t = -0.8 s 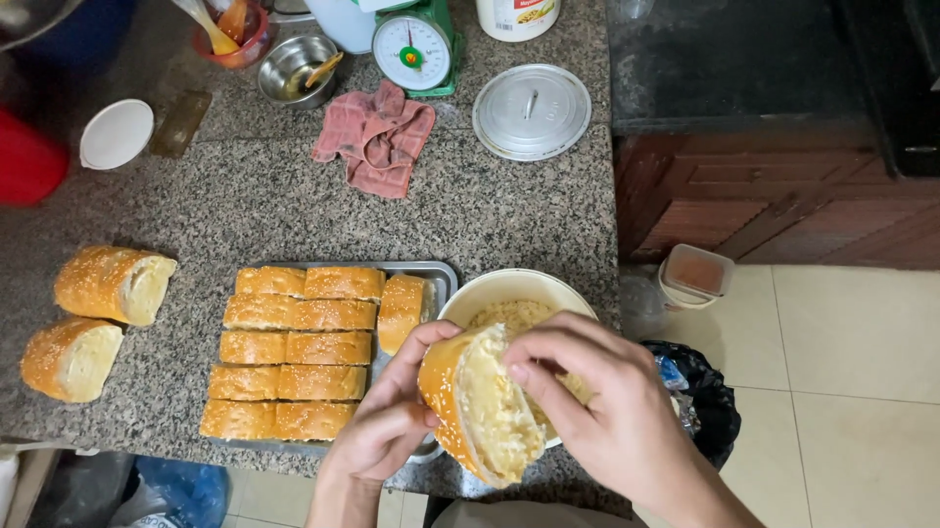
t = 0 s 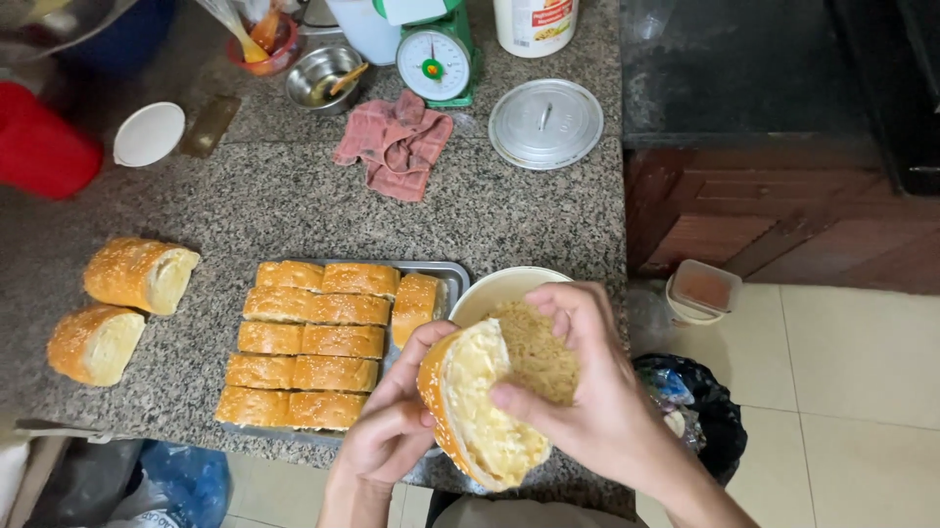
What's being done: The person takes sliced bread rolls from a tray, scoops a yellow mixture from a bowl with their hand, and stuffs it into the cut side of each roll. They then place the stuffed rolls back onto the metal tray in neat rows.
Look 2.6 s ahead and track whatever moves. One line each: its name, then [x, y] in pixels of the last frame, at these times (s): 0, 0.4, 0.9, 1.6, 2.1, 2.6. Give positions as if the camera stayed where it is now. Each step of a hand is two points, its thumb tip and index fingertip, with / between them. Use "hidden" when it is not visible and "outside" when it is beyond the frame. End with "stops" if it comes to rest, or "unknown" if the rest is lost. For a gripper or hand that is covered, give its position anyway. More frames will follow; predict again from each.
stuffed sesame bread slice: [477, 405] [396, 399] [369, 404] [414, 393] [418, 386] [418, 386]
left hand: [434, 424]/[455, 337] [347, 448]/[340, 354] [361, 468]/[335, 421] [397, 468]/[410, 437] [341, 442]/[363, 410] [409, 404]/[415, 381]
right hand: [501, 389]/[534, 303] [507, 399]/[521, 335] [394, 394]/[402, 366] [408, 364]/[419, 357] [497, 348]/[497, 335] [613, 360]/[620, 375]

